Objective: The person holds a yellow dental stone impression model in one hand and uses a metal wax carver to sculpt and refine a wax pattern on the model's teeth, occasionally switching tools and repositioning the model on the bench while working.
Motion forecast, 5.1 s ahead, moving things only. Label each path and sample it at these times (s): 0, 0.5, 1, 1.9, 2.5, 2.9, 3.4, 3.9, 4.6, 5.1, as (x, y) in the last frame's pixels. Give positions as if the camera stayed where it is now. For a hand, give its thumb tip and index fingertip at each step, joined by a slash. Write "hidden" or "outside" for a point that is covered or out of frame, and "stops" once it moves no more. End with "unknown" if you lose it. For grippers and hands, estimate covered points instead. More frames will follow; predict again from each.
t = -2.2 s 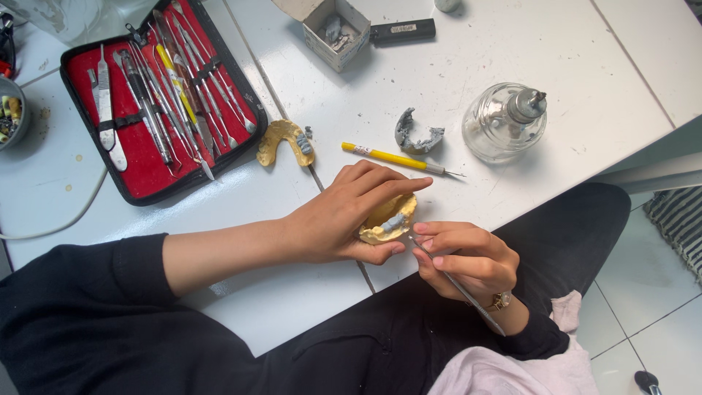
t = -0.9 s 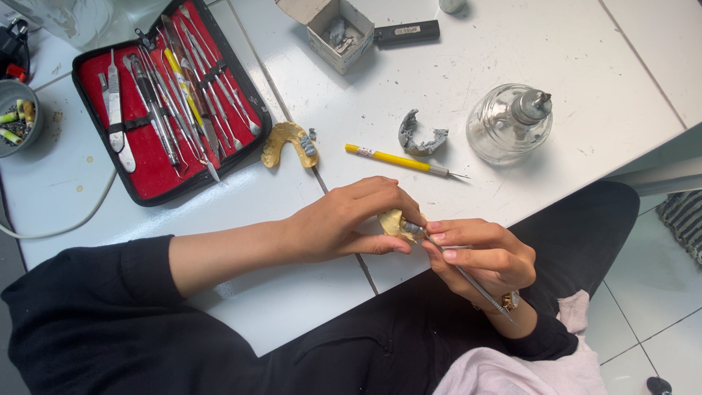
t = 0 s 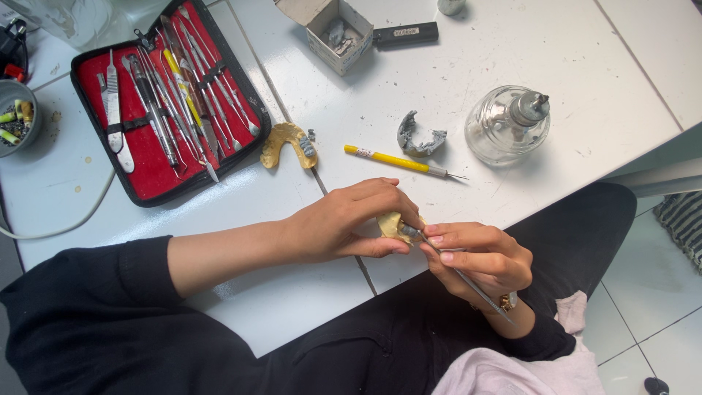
silver metal wax carver: (464, 276) (465, 274) (467, 280) (466, 282) (466, 283) (475, 283) (480, 284) (482, 281) (494, 287) (523, 263)
left hand: (404, 256)/(414, 226) (407, 251)/(416, 223) (407, 251)/(417, 225) (406, 253)/(416, 225) (406, 255)/(416, 227) (406, 255)/(413, 225) (408, 260)/(414, 225) (408, 259)/(415, 224) (405, 258)/(410, 225) (398, 239)/(408, 214)
right hand: (421, 249)/(447, 250) (423, 250)/(449, 249) (421, 253)/(445, 253) (419, 255)/(442, 255) (420, 254)/(445, 253) (428, 258)/(453, 255) (430, 260)/(453, 255) (430, 254)/(453, 254) (434, 256)/(456, 257) (485, 283)/(485, 257)

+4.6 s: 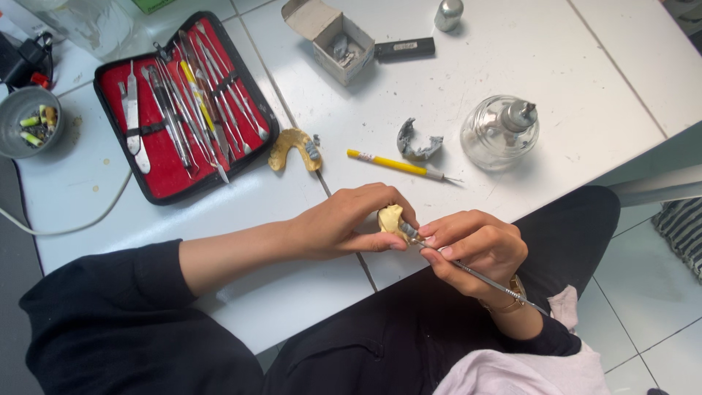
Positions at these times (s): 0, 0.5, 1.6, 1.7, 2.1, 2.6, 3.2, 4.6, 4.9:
yellow dental stone model with gray wax: (395, 223) (393, 216) (390, 245) (389, 241) (388, 225) (391, 220) stops
silver metal wax carver: (483, 278) (509, 256) (444, 221) (402, 194) (362, 171) stops
yellow-handled carving knife: (405, 167) (405, 167) (405, 167) (405, 167) (404, 163) (559, 202) (467, 280) (459, 279) (467, 276)
left hand: (400, 249)/(405, 220) (394, 231)/(403, 209) (392, 277)/(401, 240) (393, 273)/(401, 236) (394, 260)/(399, 218) (396, 258)/(402, 210) (399, 251)/(401, 215) stops
right hand: (427, 249)/(447, 249) (474, 273)/(475, 251) (421, 231)/(402, 175) (408, 220)/(383, 170) (426, 179)/(421, 156) (484, 213)/(500, 191) (419, 249)/(449, 251) (413, 245)/(437, 247) (418, 246)/(440, 246)

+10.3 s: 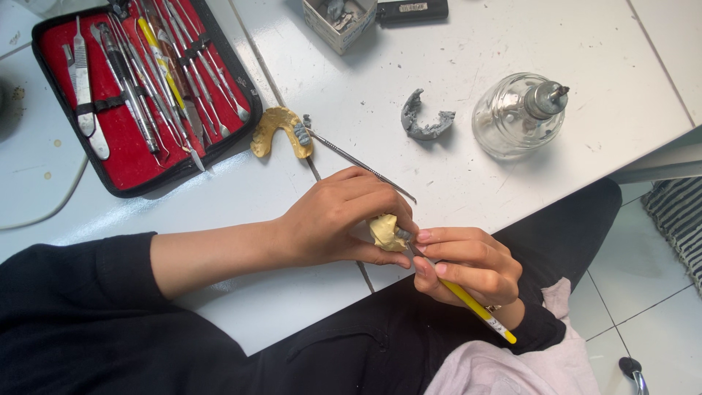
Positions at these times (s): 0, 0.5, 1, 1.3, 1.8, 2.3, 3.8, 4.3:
left hand: (406, 264)/(404, 226) (404, 264)/(406, 229) (400, 263)/(408, 237) (398, 262)/(406, 239) (398, 265)/(407, 241) (397, 264)/(406, 241) (393, 270)/(403, 245) (392, 270)/(401, 247)

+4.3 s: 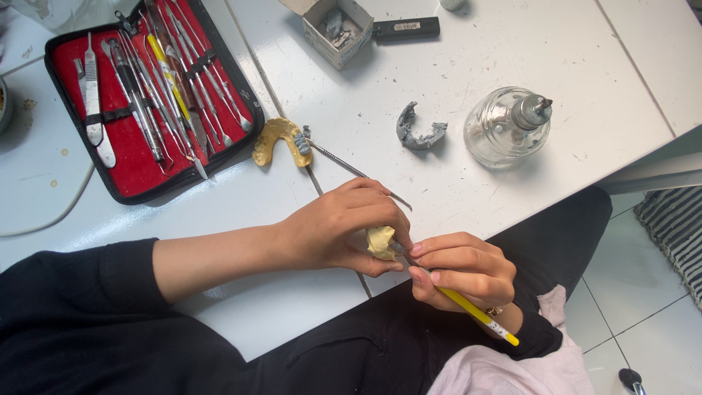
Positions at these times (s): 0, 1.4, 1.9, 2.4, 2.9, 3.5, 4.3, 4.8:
yellow dental stone model with gray wax: (383, 242) (384, 238) (385, 239) (384, 240) (384, 241) (389, 233) (377, 219) (382, 228)
yellow-handled carving knife: (458, 300) (458, 298) (461, 299) (460, 299) (460, 300) (470, 294) (498, 280) (470, 290)
left hand: (392, 270)/(400, 247) (393, 268)/(401, 243) (392, 269)/(402, 244) (393, 269)/(404, 244) (392, 270)/(402, 245) (394, 268)/(406, 221) (386, 218)/(416, 187) (392, 269)/(406, 197)
right hand: (408, 271)/(435, 271) (406, 268)/(433, 270) (409, 267)/(434, 271) (409, 264)/(439, 270) (409, 265)/(438, 269) (424, 262)/(454, 264) (430, 252)/(458, 248) (408, 257)/(440, 259)

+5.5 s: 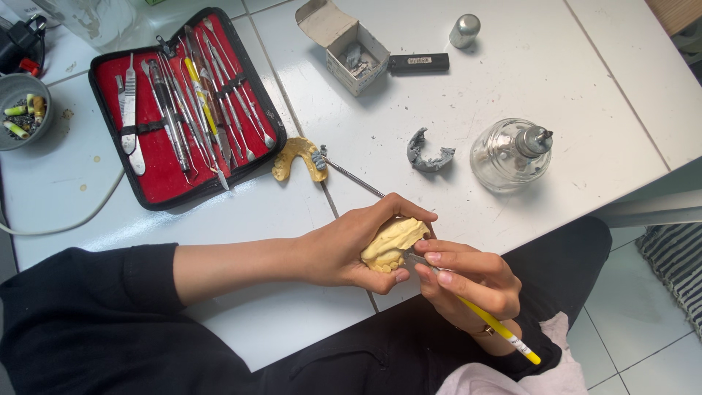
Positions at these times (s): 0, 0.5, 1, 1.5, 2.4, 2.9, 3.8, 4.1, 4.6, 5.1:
left hand: (404, 280)/(429, 217) (402, 279)/(429, 219) (400, 278)/(429, 218) (400, 281)/(428, 219) (394, 283)/(432, 226) (393, 282)/(436, 228) stops
right hand: (418, 273)/(443, 274) (417, 275)/(442, 276) (416, 273)/(439, 276) (417, 275)/(439, 278) (415, 278)/(439, 279) (416, 277)/(439, 280) (416, 282)/(439, 286) stops

